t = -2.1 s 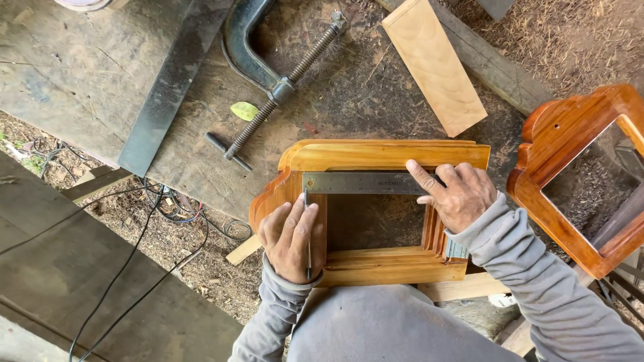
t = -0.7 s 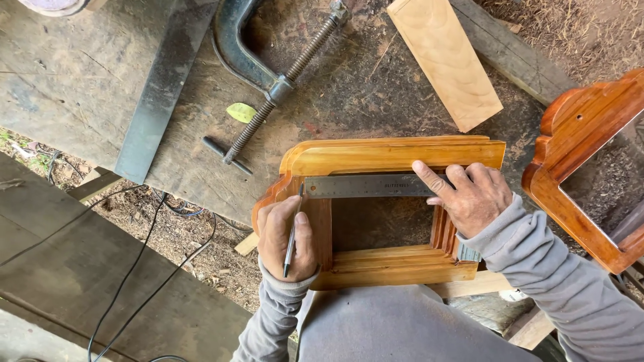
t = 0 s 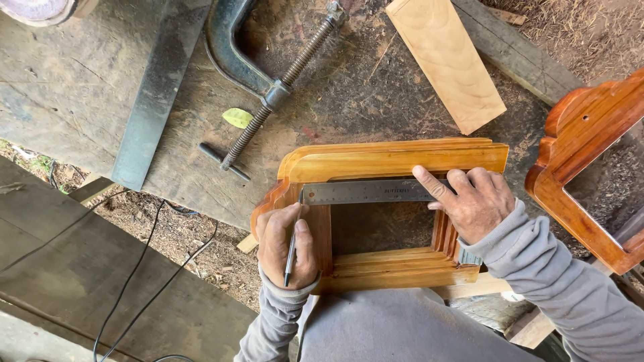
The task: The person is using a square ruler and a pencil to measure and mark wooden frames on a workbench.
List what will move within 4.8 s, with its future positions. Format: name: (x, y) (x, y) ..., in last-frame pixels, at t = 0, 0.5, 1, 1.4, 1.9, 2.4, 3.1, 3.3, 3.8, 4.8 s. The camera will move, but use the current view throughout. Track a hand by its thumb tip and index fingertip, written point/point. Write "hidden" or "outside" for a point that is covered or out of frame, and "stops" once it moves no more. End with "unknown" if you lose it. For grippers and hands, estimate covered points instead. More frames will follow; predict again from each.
metal square ruler: (390, 190) (391, 192) (390, 192) (391, 191) (391, 192) (391, 190) (456, 244) (404, 266) (331, 299) (322, 286)
silver pencil: (293, 244) (295, 245) (295, 245) (297, 244) (298, 245) (298, 244) (428, 348) (404, 352) (373, 356) (364, 331)
left hand: (300, 221)/(298, 207) (302, 222)/(299, 207) (301, 223)/(297, 206) (302, 223)/(299, 206) (302, 224)/(301, 208) (301, 224)/(300, 210) outside/(433, 358) outside/(404, 360) outside (366, 348)/(360, 346)
right hand: (434, 207)/(417, 172) (434, 209)/(416, 172) (433, 210)/(416, 172) (433, 210)/(415, 172) (433, 212)/(415, 173) (433, 207)/(418, 171) (428, 265)/(416, 237) (388, 274)/(374, 252) (335, 287)/(349, 251) (326, 273)/(315, 218)

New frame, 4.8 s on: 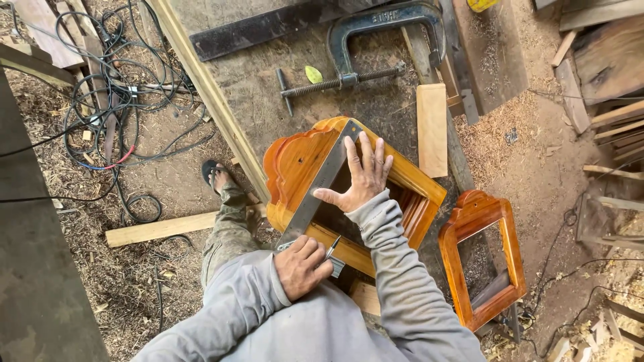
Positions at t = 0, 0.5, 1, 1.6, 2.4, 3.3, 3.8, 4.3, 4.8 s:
silver pencil: (331, 248) (331, 246) (333, 240) (302, 249) (263, 259) (275, 255) stops
left hand: (320, 273)/(320, 265) (322, 270)/(322, 261) (322, 265)/(324, 256) (319, 261)/(312, 245) (287, 241)/(287, 240) (295, 242)/(294, 242) stops
right hand: (315, 195)/(350, 138) (315, 191)/(350, 134) (312, 187)/(344, 128) (310, 187)/(341, 125) (307, 189)/(340, 127) (320, 192)/(358, 133) stops

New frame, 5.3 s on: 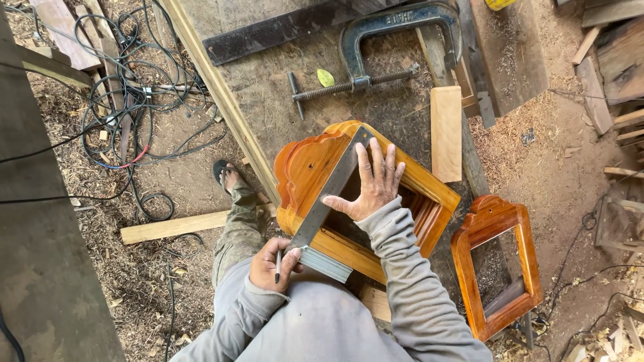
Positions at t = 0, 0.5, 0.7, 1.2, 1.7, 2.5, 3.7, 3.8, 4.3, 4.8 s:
metal square ruler: (324, 202) (320, 204) (319, 198) (329, 189) (327, 189) (328, 189) (327, 182) (326, 181) (327, 183) (171, 164)
silver pencil: (278, 265) (277, 267) (254, 266) (345, 142) (350, 138) (342, 146) (286, 238) (282, 241) (264, 229) (149, 268)
left hand: (296, 252)/(297, 249) (294, 255)/(293, 254) (269, 245)/(267, 236) (354, 139)/(359, 128) (361, 133)/(366, 122) (346, 146)/(353, 141) (292, 233)/(298, 226) (289, 235)/(293, 229) (289, 228)/(283, 220) (175, 242)/(181, 238)
right hand: (324, 203)/(363, 147) (319, 207)/(357, 146) (318, 204)/(355, 141) (324, 198)/(366, 136) (323, 195)/(366, 134) (322, 194)/(367, 134) (320, 194)/(362, 132) (319, 193)/(362, 130) (321, 189)/(366, 129) (430, 246)/(475, 241)

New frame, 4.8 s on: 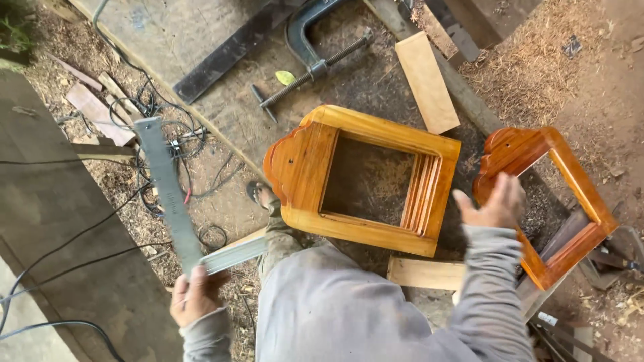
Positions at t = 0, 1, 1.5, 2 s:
metal square ruler: (175, 213) (155, 179) (156, 119) (137, 140)
reddish varnished wooden frame: (543, 204) (565, 179) (532, 239) (501, 251)
left hand: (199, 272)/(206, 267) (173, 218)/(181, 216) (159, 174)/(167, 174) (147, 185)/(156, 184)
right hand: (451, 199)/(499, 176) (557, 235)/(563, 234) (509, 276)/(512, 269) (457, 252)/(463, 245)

